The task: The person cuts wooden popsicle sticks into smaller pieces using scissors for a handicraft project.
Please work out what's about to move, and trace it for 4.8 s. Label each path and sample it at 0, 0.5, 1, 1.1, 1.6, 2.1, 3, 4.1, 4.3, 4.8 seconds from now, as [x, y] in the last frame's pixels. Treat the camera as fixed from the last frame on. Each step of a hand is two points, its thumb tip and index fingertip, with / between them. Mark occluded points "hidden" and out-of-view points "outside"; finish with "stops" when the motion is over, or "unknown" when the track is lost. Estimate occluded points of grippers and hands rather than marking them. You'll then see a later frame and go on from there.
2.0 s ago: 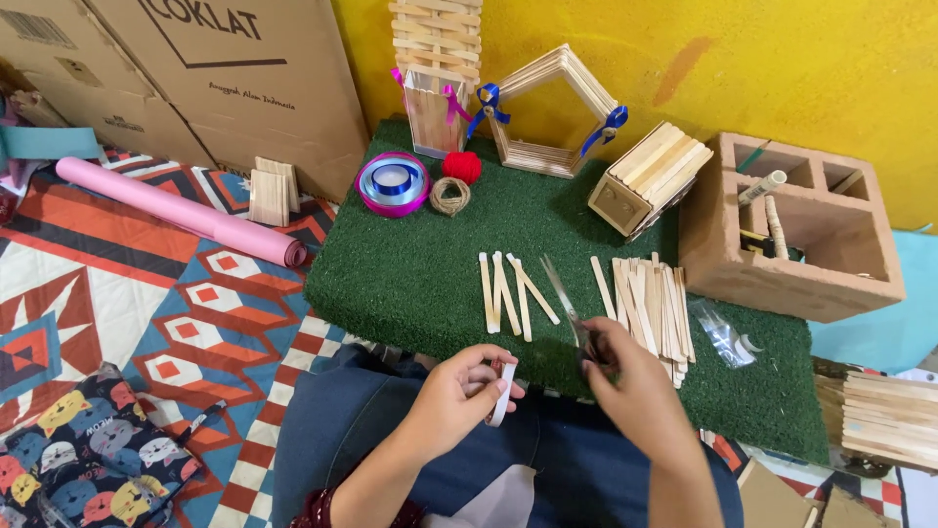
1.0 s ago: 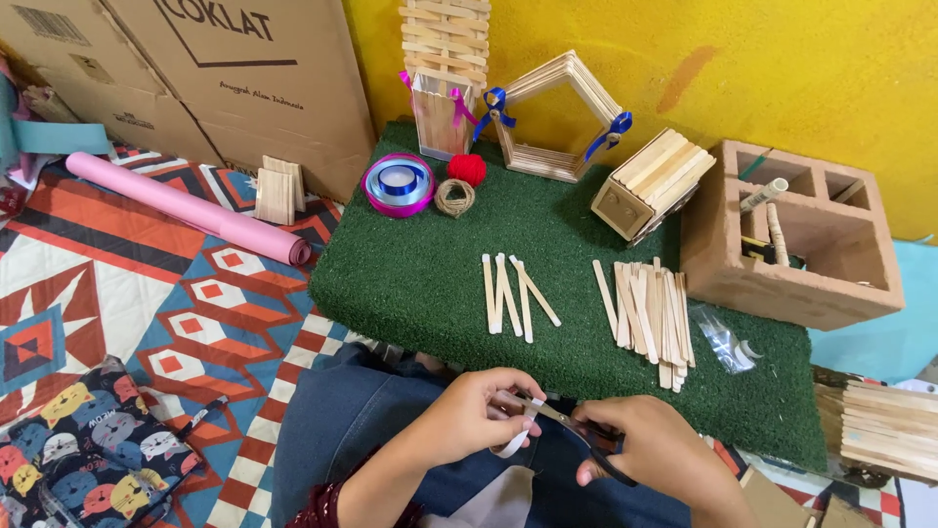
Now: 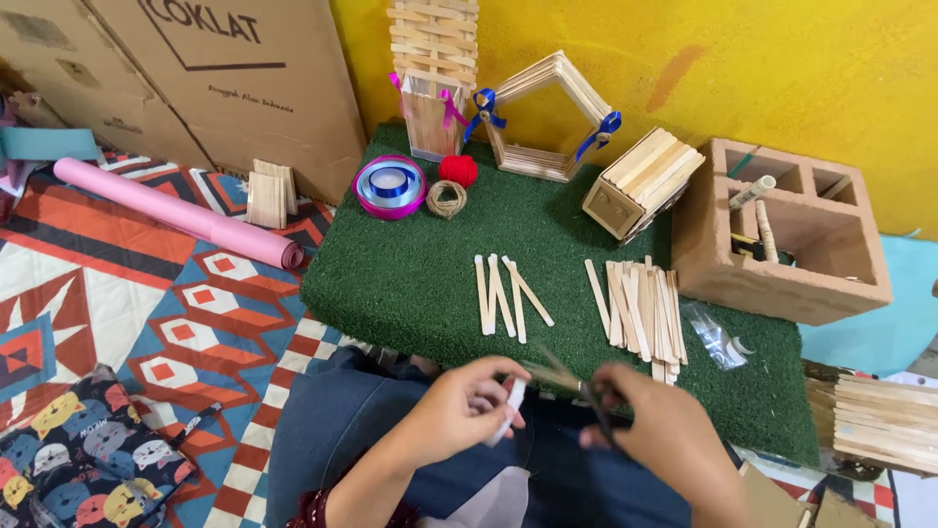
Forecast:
black-handled scissors: [583, 389] [565, 328] stops
white tape roll: [507, 409] [509, 397] [524, 407] [525, 408] [506, 389] [498, 368] [502, 400] [502, 395] [500, 390] [485, 357]
wooden popsicle stick: [598, 298] [598, 298] [598, 298] [598, 298] [588, 290] [518, 388] [502, 432] [505, 426] [507, 419] [507, 378]
left hand: [503, 417]/[526, 379] [500, 378]/[512, 350] [516, 401]/[527, 347] [518, 405]/[491, 324] [501, 381]/[515, 351] [510, 377]/[512, 366] [521, 416]/[531, 394] [518, 412]/[529, 390] [516, 406]/[527, 384] [501, 378]/[499, 347]
right hand: [580, 447]/[597, 389] [570, 378]/[582, 343] [531, 360]/[533, 358] [531, 360]/[534, 354] [594, 301]/[606, 285] [522, 402]/[536, 374] [541, 393]/[540, 386] [543, 381]/[547, 356] [530, 391]/[532, 359] [511, 408]/[508, 393]

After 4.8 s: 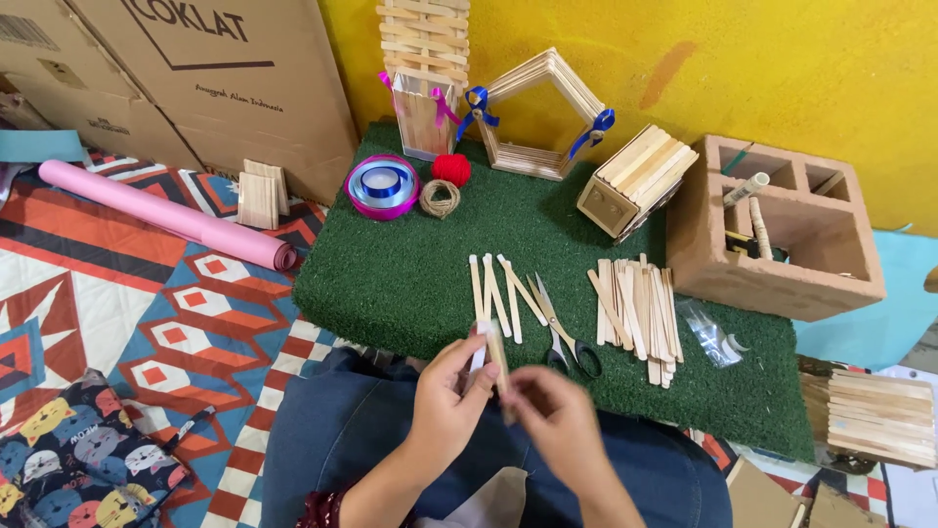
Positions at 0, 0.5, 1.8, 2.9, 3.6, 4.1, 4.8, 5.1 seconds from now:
black-handled scissors: [553, 324] [553, 324] [555, 321] [549, 402] [553, 407] [551, 324] [530, 319] [530, 319]
white tape roll: [478, 352] [495, 352] [495, 387] [494, 404] [497, 416] [493, 376] [495, 377] [508, 386]
wooden popsicle stick: [500, 373] [572, 291] stops
left hand: [494, 373]/[491, 341] [500, 380]/[501, 331] [498, 380]/[509, 356] [499, 405]/[517, 378] [506, 423]/[524, 397] [487, 371]/[502, 349] [486, 370]/[502, 337] [501, 381]/[517, 337]
right hand: [505, 403]/[501, 387] [569, 331]/[571, 325] [565, 369]/[577, 328] [549, 460]/[560, 410] [560, 481]/[559, 408] [544, 364]/[581, 359] [546, 366]/[540, 352] [521, 359]/[522, 350]

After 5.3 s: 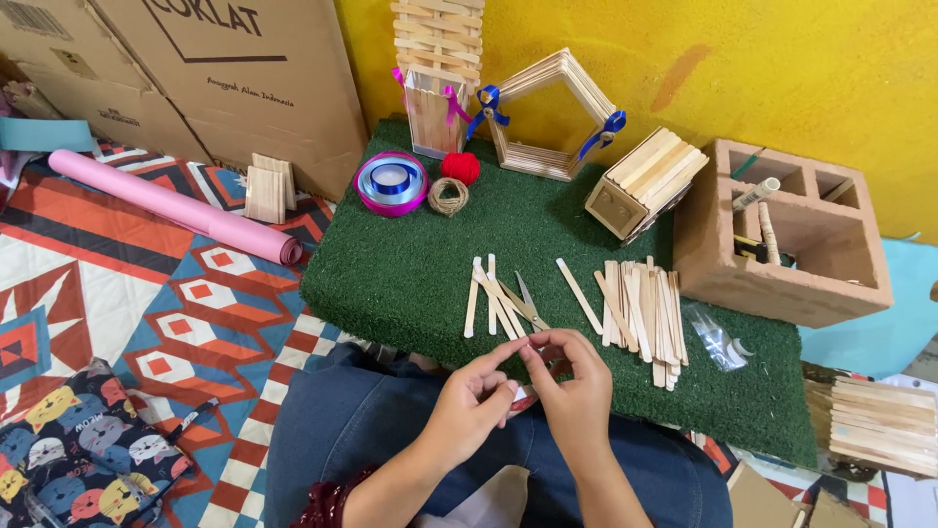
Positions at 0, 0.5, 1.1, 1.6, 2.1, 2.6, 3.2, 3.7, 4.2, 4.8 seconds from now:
black-handled scissors: [533, 318] [533, 318] [533, 318] [533, 318] [533, 318] [533, 318] [533, 318] [534, 321] [572, 306] [563, 298]
white tape roll: [517, 397] [525, 409] [489, 358] [481, 354] [477, 354] [475, 364] [479, 356] [444, 340] [437, 306] [460, 290]
wooden popsicle stick: [579, 296] [579, 296] [496, 363] [487, 368] [486, 380] [491, 411] [486, 396] [464, 330] [453, 305] hidden
left hand: [511, 392]/[527, 341] [521, 403]/[480, 321] [513, 380]/[519, 346] [494, 372]/[509, 355] [500, 382]/[511, 366] [515, 406]/[524, 391] [505, 396]/[514, 387] [471, 337]/[481, 315] [452, 310]/[447, 280] [467, 310]/[466, 279]
right hand: [526, 355]/[531, 345] [552, 340]/[551, 335] [535, 387]/[544, 354] [546, 383]/[544, 378] [537, 389]/[542, 389] [536, 393]/[541, 389] [541, 390]/[562, 366] [538, 371]/[556, 339] [585, 342]/[590, 319] [512, 348]/[510, 324]

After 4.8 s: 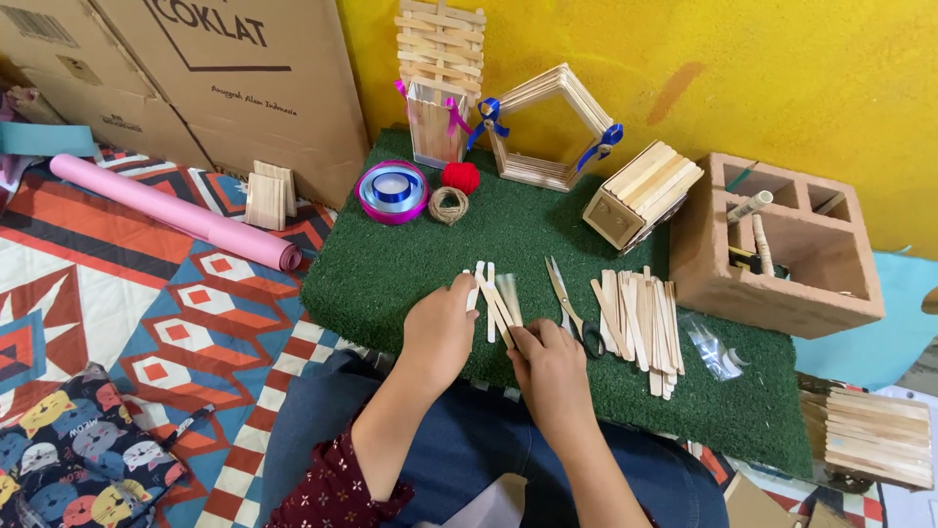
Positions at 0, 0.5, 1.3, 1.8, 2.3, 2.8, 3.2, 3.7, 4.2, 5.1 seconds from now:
black-handled scissors: [566, 305] [566, 305] [566, 305] [566, 305] [570, 308] [579, 325] [572, 411] [559, 409] [560, 412] [573, 388]
white tape roll: [463, 296] [444, 309] [511, 361] [504, 359] [498, 397] [485, 385] [489, 386] [500, 407] [505, 406] [502, 382]
left hand: [469, 316]/[470, 285] [475, 325]/[475, 293] [522, 424]/[527, 335] [516, 418]/[533, 358] [505, 392]/[515, 367] [491, 381]/[500, 351] [489, 386]/[508, 359] [513, 408]/[529, 387] [516, 414]/[536, 375] [497, 404]/[520, 355]
right hand: [514, 354]/[512, 331] [491, 353]/[487, 325] [522, 411]/[534, 368] [524, 408]/[538, 391] [573, 349]/[588, 330] [585, 363]/[580, 330] [551, 468]/[570, 411] [553, 472]/[567, 414] [560, 480]/[571, 421] [560, 445]/[593, 384]

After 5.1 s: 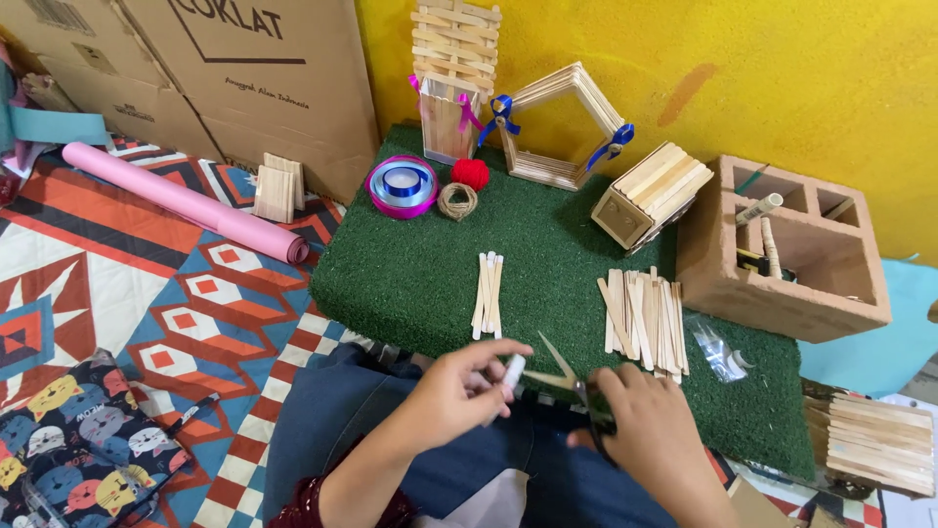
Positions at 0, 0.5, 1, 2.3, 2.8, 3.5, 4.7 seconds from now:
black-handled scissors: [579, 387] [553, 328] stops
wooden popsicle stick: hidden hidden hidden [523, 420] [524, 442] [519, 448] [527, 414]
left hand: [503, 400]/[528, 352] [504, 371]/[517, 349] [525, 385]/[538, 357] [530, 396]/[539, 377] [542, 424]/[541, 415] [540, 426]/[544, 413] [526, 390]/[531, 392]
right hand: [564, 444]/[598, 384] [559, 375]/[569, 351] [539, 372]/[543, 359] [553, 421]/[554, 403] [563, 413]/[562, 404] [560, 411]/[556, 400] [526, 431]/[532, 402]

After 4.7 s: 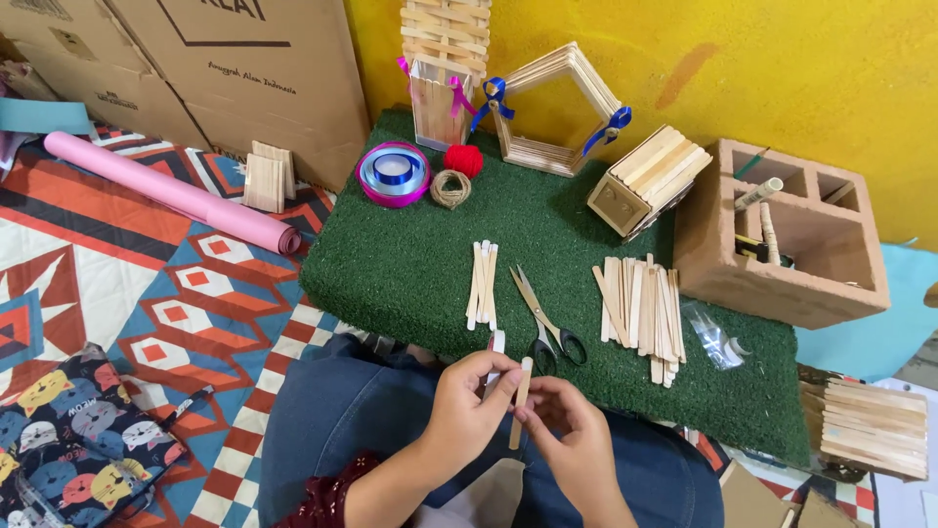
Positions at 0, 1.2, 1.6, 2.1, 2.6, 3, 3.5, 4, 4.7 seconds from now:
black-handled scissors: [539, 315] [539, 315] [539, 315] [539, 315] [543, 314] [583, 316] [551, 405] [560, 412] [566, 421]
white tape roll: [494, 361] [472, 355] [500, 356] [500, 362] [479, 365] [483, 377] [491, 400] [500, 416] [501, 426]
wooden popsicle stick: [520, 402] [517, 308] stops
left hand: [518, 378]/[523, 379] [491, 382]/[497, 379] [510, 398]/[515, 330] [510, 401]/[517, 352] [484, 371]/[492, 346] [483, 377]/[496, 351] [501, 401]/[516, 374] [512, 418]/[528, 393] [514, 442]/[537, 405]
right hand: [519, 418]/[525, 389] [522, 314]/[525, 311] [526, 389]/[531, 358] [520, 397]/[524, 388] [555, 361]/[563, 322] [591, 363]/[584, 319] [549, 467]/[563, 414] [566, 480]/[570, 419] [561, 500]/[574, 418]

